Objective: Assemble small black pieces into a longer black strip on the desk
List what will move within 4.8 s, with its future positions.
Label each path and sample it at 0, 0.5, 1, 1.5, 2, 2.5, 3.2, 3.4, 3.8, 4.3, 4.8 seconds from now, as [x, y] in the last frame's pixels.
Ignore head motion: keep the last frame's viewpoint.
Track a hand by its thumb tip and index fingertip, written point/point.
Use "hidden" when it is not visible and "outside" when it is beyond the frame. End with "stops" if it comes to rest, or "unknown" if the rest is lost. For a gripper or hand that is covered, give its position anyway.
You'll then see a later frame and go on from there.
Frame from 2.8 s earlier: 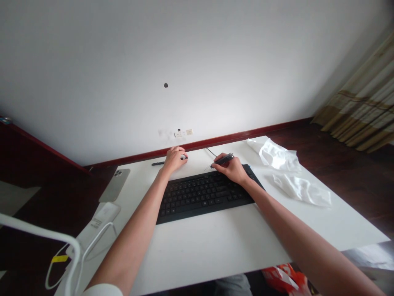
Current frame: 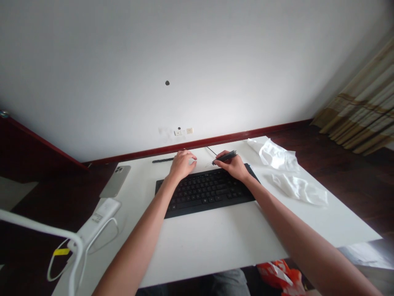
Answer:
black keycap puller tool: [226, 157] [227, 160] [228, 162] [224, 165] [219, 158] [220, 156] [226, 153] stops
black keycap: hidden hidden hidden [208, 173] [208, 172] [208, 173] [200, 168] [193, 167] [189, 156] stops
left hand: [195, 161]/[196, 160] [206, 175]/[207, 175] [206, 175]/[206, 175] [207, 176]/[209, 173] [206, 175]/[208, 173] [206, 175]/[208, 174] [201, 171]/[204, 169] [194, 168]/[196, 167] [190, 158]/[191, 157] stops
right hand: [215, 161]/[217, 160] [218, 167]/[218, 165] [219, 171]/[218, 168] [214, 173]/[215, 170] [209, 169]/[212, 164] [210, 165]/[213, 162] [215, 159]/[218, 158] [215, 160]/[218, 158] stops

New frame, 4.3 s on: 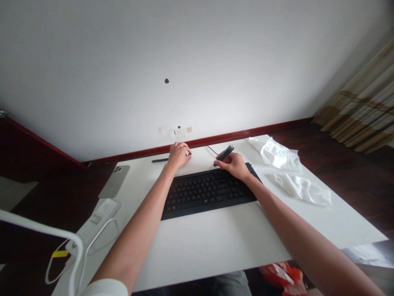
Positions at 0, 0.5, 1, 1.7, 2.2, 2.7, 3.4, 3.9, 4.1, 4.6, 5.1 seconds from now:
black keycap puller tool: [224, 154] [225, 154] [225, 154] [224, 155] [210, 157] [170, 169] [170, 173] [166, 173] [157, 176] [155, 181] [161, 177]
left hand: [189, 155]/[191, 155] [188, 156]/[190, 156] [188, 156]/[190, 155] [162, 172]/[164, 170] [151, 184]/[159, 180] [151, 191]/[158, 189] [151, 190]/[158, 190] [151, 189]/[158, 186] [150, 189]/[157, 189] [153, 192]/[156, 190] [157, 190]/[159, 188]
right hand: [215, 162]/[217, 160] [215, 162]/[217, 160] [215, 162]/[217, 160] [214, 162]/[216, 161] [198, 164]/[201, 158] [160, 176]/[165, 170] [162, 181]/[165, 173] [158, 182]/[160, 176] [152, 185]/[152, 181] [149, 190]/[149, 189] [153, 186]/[153, 187]

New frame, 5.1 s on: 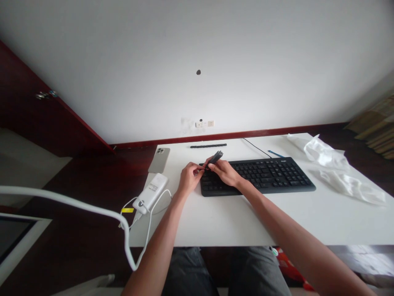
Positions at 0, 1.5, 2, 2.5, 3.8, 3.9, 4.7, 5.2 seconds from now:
black keycap puller tool: [214, 159] [212, 156] [197, 155] [205, 152] [216, 157] [217, 156] [215, 159] [209, 160]
right hand: [209, 165]/[205, 167] [207, 162]/[204, 164] [198, 162]/[199, 166] [202, 160]/[203, 162] [206, 162]/[207, 164] [207, 162]/[208, 164] [206, 165]/[206, 166] [204, 167]/[202, 168]

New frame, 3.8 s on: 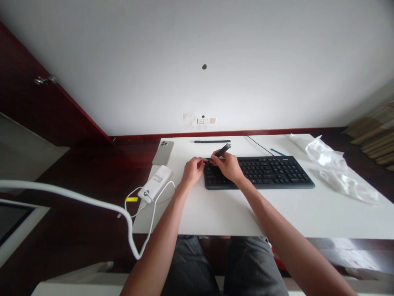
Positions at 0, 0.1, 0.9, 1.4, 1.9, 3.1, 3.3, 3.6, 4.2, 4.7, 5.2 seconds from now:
black keycap puller tool: [222, 151] [223, 151] [221, 154] [215, 154] [215, 153] [216, 152] [218, 151] [218, 150] [223, 151] [230, 146] [245, 143]
right hand: [212, 156]/[213, 158] [213, 156]/[213, 157] [212, 159]/[212, 160] [210, 160]/[207, 161] [211, 159]/[208, 160] [211, 158]/[210, 159] [212, 158]/[211, 158] [212, 157]/[211, 157] [217, 157]/[214, 157] [221, 151]/[219, 151] [235, 146]/[234, 147]

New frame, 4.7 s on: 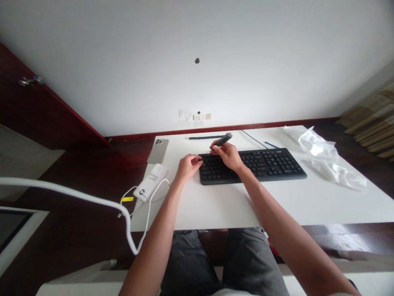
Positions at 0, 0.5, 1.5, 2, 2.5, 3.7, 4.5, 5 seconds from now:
black keycap puller tool: [222, 141] [238, 137] [236, 138] [236, 137] [235, 137] [234, 137] [236, 137] [230, 143]
black keycap: [201, 160] [200, 161] [192, 155] [190, 150] [190, 141] stops
left hand: [201, 162]/[202, 159] [202, 162]/[203, 161] [189, 154]/[190, 152] [190, 152]/[193, 152] [190, 143]/[192, 142] [190, 141]/[190, 140] [199, 150]/[200, 148] [214, 151]/[211, 156]
right hand: [213, 147]/[212, 147] [227, 141]/[227, 142] [227, 141]/[226, 143] [227, 140]/[226, 143] [227, 141]/[225, 143] [226, 140]/[225, 144] [227, 141]/[225, 142] [221, 146]/[216, 146]

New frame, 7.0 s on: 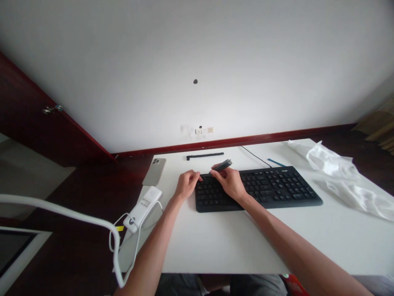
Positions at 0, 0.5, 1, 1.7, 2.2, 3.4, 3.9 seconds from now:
black keycap puller tool: [222, 166] [222, 166] [217, 165] [211, 164] [205, 165] [207, 165] [212, 165]
left hand: [199, 172]/[202, 182] [198, 174]/[201, 182] [199, 176]/[201, 183] [199, 187]/[201, 178] [199, 187]/[201, 182] [200, 182]/[201, 182] [200, 182]/[201, 181]
right hand: [211, 171]/[212, 170] [212, 171]/[212, 170] [208, 172]/[209, 171] [204, 173]/[204, 172] [201, 175]/[201, 175] [204, 174]/[202, 174] [206, 173]/[205, 173]

